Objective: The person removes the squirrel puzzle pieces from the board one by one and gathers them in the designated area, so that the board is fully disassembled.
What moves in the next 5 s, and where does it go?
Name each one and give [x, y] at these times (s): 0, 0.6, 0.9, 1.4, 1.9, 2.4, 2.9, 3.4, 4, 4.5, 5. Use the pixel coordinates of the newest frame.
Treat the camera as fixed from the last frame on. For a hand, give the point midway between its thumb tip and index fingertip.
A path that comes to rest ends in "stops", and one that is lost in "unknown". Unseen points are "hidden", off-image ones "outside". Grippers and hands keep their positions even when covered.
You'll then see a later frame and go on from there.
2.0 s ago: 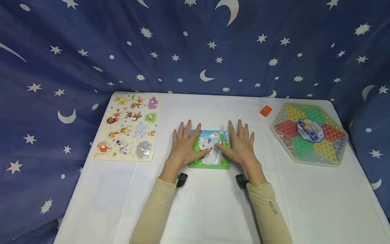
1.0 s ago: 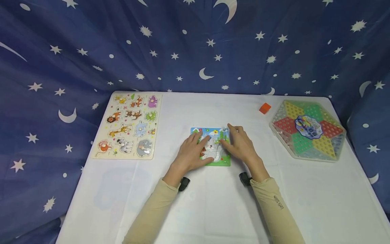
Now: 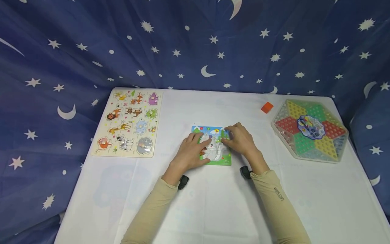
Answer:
puzzle piece with trees and yellow flower: [221, 135] [221, 135] [221, 135] [221, 135] [221, 135] [222, 135] [222, 134] [221, 133] [228, 117] [234, 104] [235, 100]
right hand: [223, 135] [223, 136] [223, 136] [223, 136] [223, 136] [223, 136] [224, 133] [223, 131] [232, 115] [237, 103] [239, 99]

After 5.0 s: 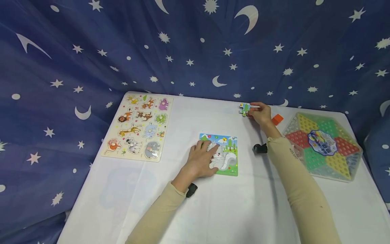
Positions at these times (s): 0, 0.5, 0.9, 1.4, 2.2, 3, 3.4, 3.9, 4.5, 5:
right hand: [249, 108] [248, 108] [248, 108] [248, 109] [245, 113] [242, 116] [238, 125] [232, 152] [231, 156] [230, 155]

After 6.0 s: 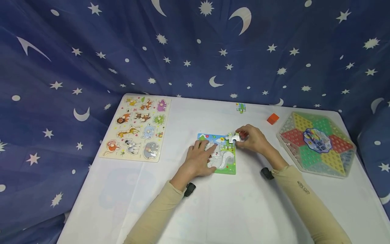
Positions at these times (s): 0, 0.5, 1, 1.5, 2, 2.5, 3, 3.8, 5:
puzzle piece with squirrel tail top: [233, 138] [238, 127] [241, 120] stops
right hand: [236, 138] [240, 128] [243, 121] [244, 119] [243, 119] [243, 119] [241, 122] [234, 147] [229, 165]

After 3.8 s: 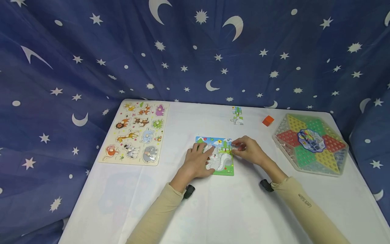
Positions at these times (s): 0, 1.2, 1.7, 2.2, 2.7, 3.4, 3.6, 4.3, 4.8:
puzzle piece with tail base and grass: [224, 167] [224, 167] [224, 166] [225, 165] [228, 157] [230, 150] [231, 147] [237, 135] [239, 130]
right hand: [231, 148] [226, 166] [227, 166] [227, 168] [230, 159] [232, 151] [233, 149] [239, 137] [241, 132]

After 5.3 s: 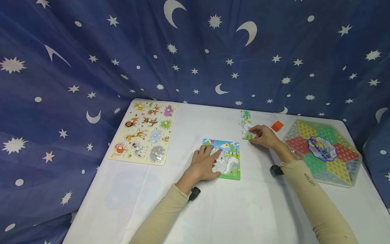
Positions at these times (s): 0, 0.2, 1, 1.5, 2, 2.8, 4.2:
puzzle piece with sky and squirrel ears: [221, 148] [221, 148] [221, 148] [221, 147] [222, 147] [224, 144] [234, 113]
right hand: [249, 136] [249, 136] [229, 150] [227, 150] [227, 149] [230, 145] [240, 115]

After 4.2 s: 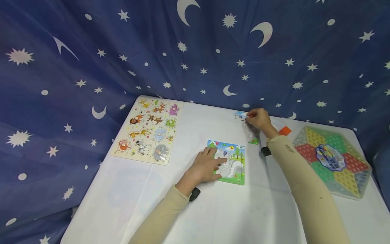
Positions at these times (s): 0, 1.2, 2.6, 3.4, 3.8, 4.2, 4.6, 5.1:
puzzle piece with squirrel face: [226, 162] [226, 162] [226, 162] [226, 162] [226, 162] [226, 161] [227, 159] [230, 153]
right hand: [247, 118] [246, 117] [230, 152] [230, 160] [230, 159] [230, 159] [231, 157] [235, 151]

